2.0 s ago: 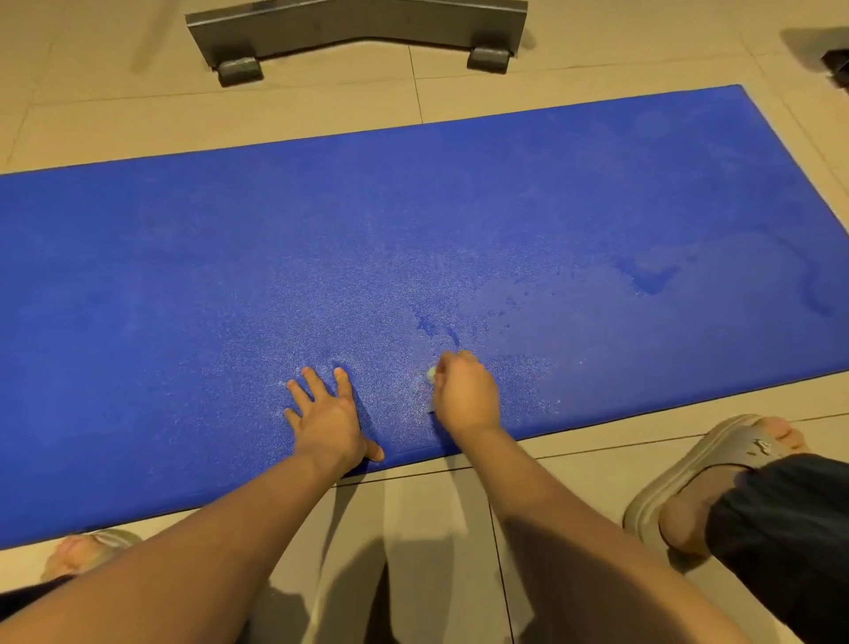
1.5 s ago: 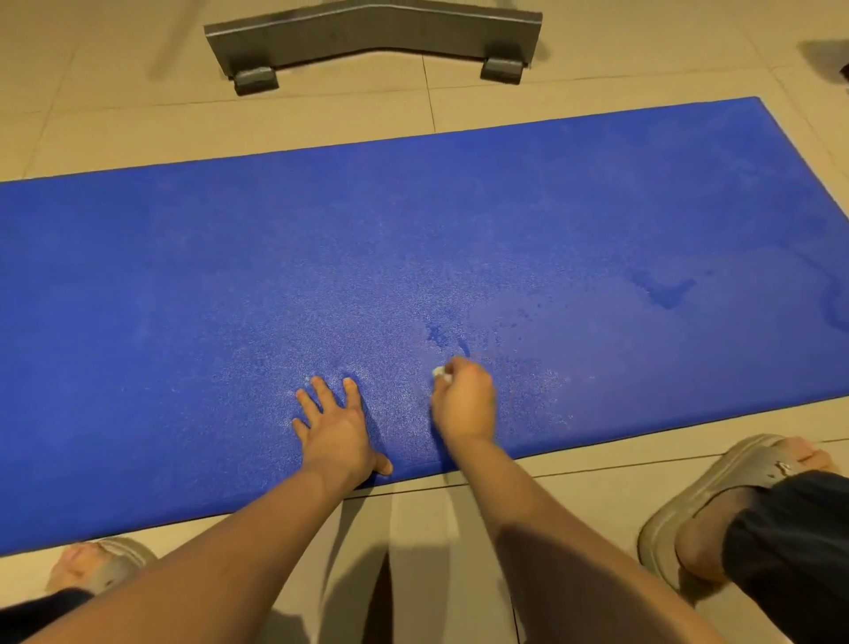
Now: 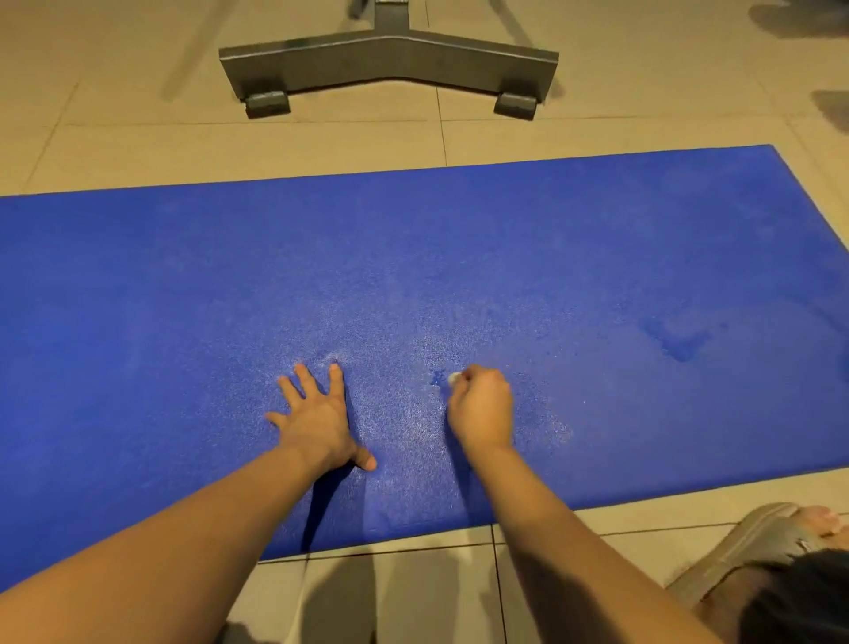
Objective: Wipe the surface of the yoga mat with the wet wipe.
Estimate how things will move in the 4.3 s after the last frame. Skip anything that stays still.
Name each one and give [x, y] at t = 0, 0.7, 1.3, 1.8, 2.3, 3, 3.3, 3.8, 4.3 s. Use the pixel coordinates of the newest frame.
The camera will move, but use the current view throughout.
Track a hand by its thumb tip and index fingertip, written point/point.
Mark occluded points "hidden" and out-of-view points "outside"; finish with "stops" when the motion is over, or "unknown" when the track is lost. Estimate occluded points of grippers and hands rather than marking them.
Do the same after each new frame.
crumpled white wet wipe: [456, 378] [464, 361] [508, 345] [478, 330] [403, 321] [419, 347] [538, 320] [474, 357] [582, 333]
left hand: [379, 467]/[332, 362] [381, 468]/[331, 362] [379, 468]/[331, 361] [379, 467]/[331, 360] [380, 466]/[331, 360] [378, 465]/[331, 358] [380, 465]/[332, 357] [377, 467]/[332, 359] [475, 481]/[422, 369]
right hand: [461, 378]/[461, 392] [467, 362]/[472, 362] [514, 343]/[519, 342] [482, 330]/[483, 336] [411, 321]/[409, 330] [435, 355]/[429, 352] [555, 328]/[546, 327] [481, 361]/[481, 363] [590, 341]/[592, 336]

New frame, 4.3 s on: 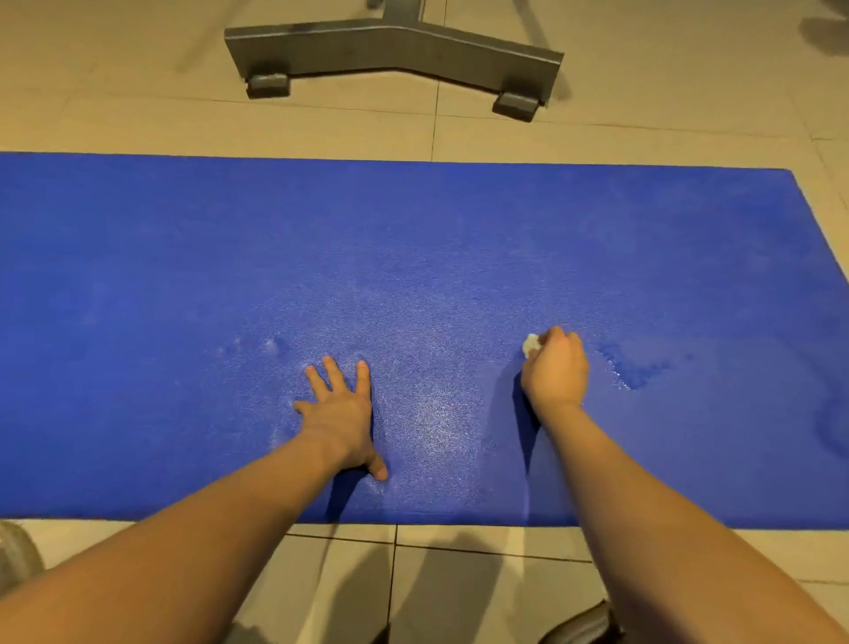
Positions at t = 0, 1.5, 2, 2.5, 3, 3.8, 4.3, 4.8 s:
crumpled white wet wipe: [532, 345] [490, 381] [551, 378] [505, 394] [445, 421] [449, 442] [497, 435] [576, 449]
left hand: [388, 479]/[360, 359] [390, 478]/[361, 357] [390, 477]/[360, 357] [391, 476]/[360, 355] [392, 477]/[361, 355] [390, 474]/[361, 352] [391, 477]/[358, 360] [439, 503]/[394, 416]
right hand: [538, 354]/[542, 349] [496, 378]/[498, 383] [556, 377]/[560, 385] [512, 396]/[516, 393] [449, 417]/[451, 418] [451, 437]/[456, 435] [501, 436]/[502, 439] [584, 443]/[593, 452]

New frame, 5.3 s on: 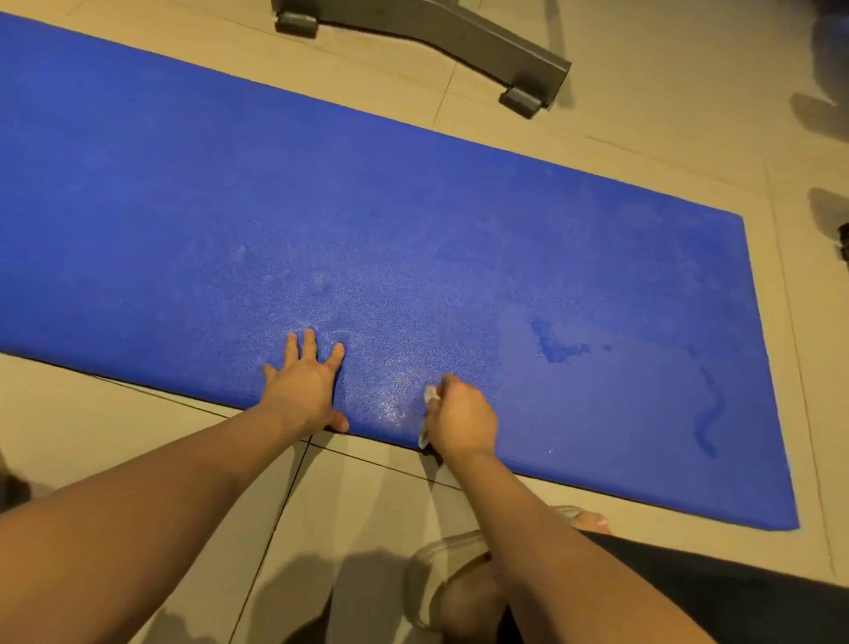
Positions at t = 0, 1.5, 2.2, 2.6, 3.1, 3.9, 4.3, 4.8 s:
crumpled white wet wipe: [430, 398] [478, 424] [434, 429] [336, 410] [437, 438] [450, 451] [429, 440] [428, 433]
left hand: [352, 425]/[338, 339] [354, 423]/[338, 337] [437, 430]/[435, 421] [331, 407]/[333, 407] [425, 447]/[431, 437] [452, 451]/[456, 452] [419, 440]/[419, 432] [424, 442]/[419, 434]
right hand: [438, 396]/[443, 400] [476, 419]/[485, 427] [506, 436]/[529, 425] [495, 449]/[527, 402] [496, 446]/[527, 401] [492, 446]/[525, 400] [492, 450]/[523, 399] [496, 455]/[528, 404]

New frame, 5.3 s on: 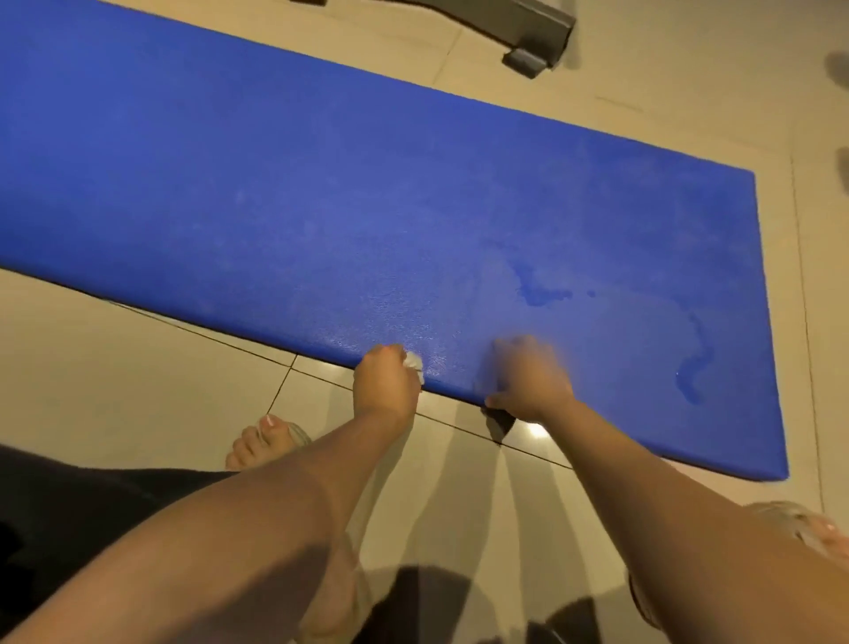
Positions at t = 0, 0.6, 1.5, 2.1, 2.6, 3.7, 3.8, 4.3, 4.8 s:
crumpled white wet wipe: [414, 365] [430, 368] [430, 380] [506, 383] [558, 384] [450, 328] [478, 337] [545, 371] [444, 310]
left hand: [403, 363]/[403, 370] [426, 367]/[423, 370] [436, 384]/[430, 385] [497, 378]/[497, 379] [556, 389]/[554, 392] [448, 334]/[439, 333] [475, 340]/[469, 344] [536, 371]/[533, 364] [443, 307]/[431, 310]
right hand: [485, 401]/[500, 344] [538, 411]/[577, 337] [594, 396]/[614, 326] [587, 409]/[615, 323] [587, 408]/[615, 323] [587, 409]/[614, 323] [588, 409]/[615, 322] [585, 408]/[614, 321] [588, 348]/[629, 310]

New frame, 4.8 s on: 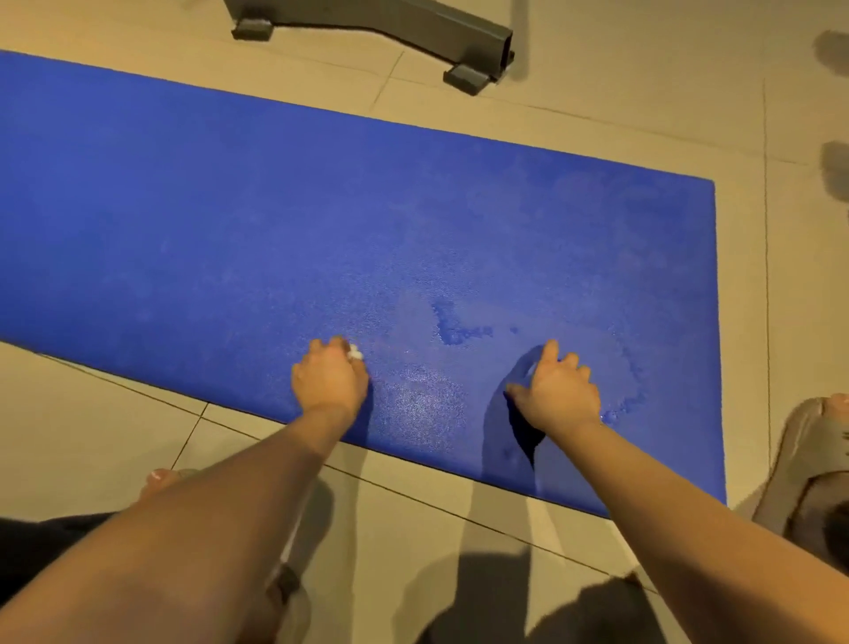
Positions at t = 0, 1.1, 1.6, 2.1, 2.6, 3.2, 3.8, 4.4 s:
crumpled white wet wipe: [354, 353] [485, 377] [440, 336] [376, 300] [436, 311] [501, 323] [527, 326] [514, 313]
left hand: [350, 352]/[343, 354] [479, 383]/[479, 383] [438, 342]/[435, 341] [376, 302]/[364, 308] [433, 314]/[423, 317] [498, 326]/[495, 324] [524, 329]/[524, 325] [506, 317]/[509, 311]
right hand: [503, 391]/[550, 348] [501, 415]/[540, 328] stops

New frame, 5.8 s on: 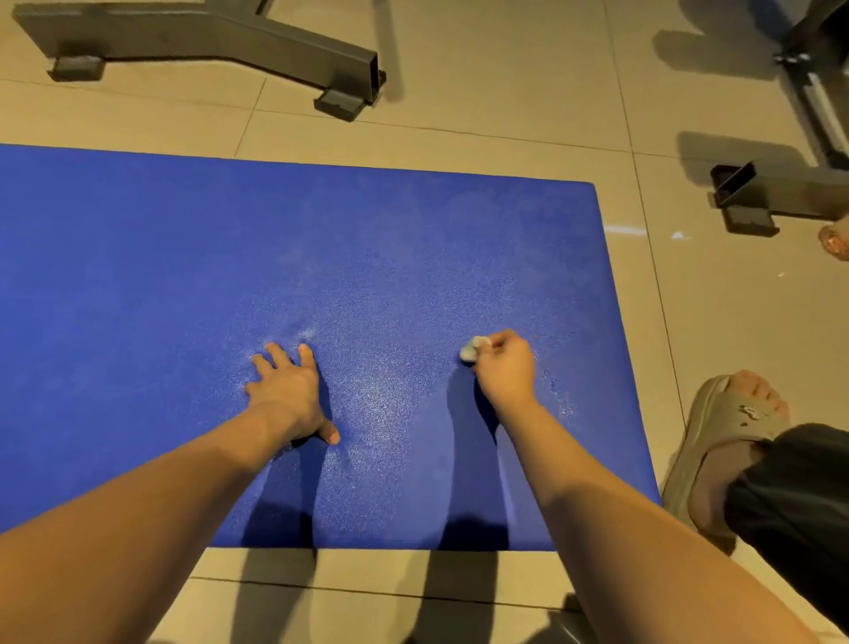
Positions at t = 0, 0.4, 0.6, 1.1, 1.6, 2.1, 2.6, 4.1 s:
crumpled white wet wipe: [474, 349] [488, 363] [467, 362] [510, 365] [437, 393] [364, 439] [458, 427] [427, 487]
left hand: [342, 443]/[300, 341] [341, 442]/[298, 341] [340, 443]/[299, 341] [341, 443]/[298, 340] [341, 442]/[298, 341] [342, 443]/[298, 340] [341, 443]/[298, 341] [358, 483]/[335, 392]
right hand: [480, 348]/[479, 353] [501, 361]/[503, 363] [469, 364]/[472, 369] [521, 372]/[525, 370] [454, 397]/[453, 391] [377, 438]/[382, 437] [473, 425]/[474, 429] [446, 493]/[446, 484]

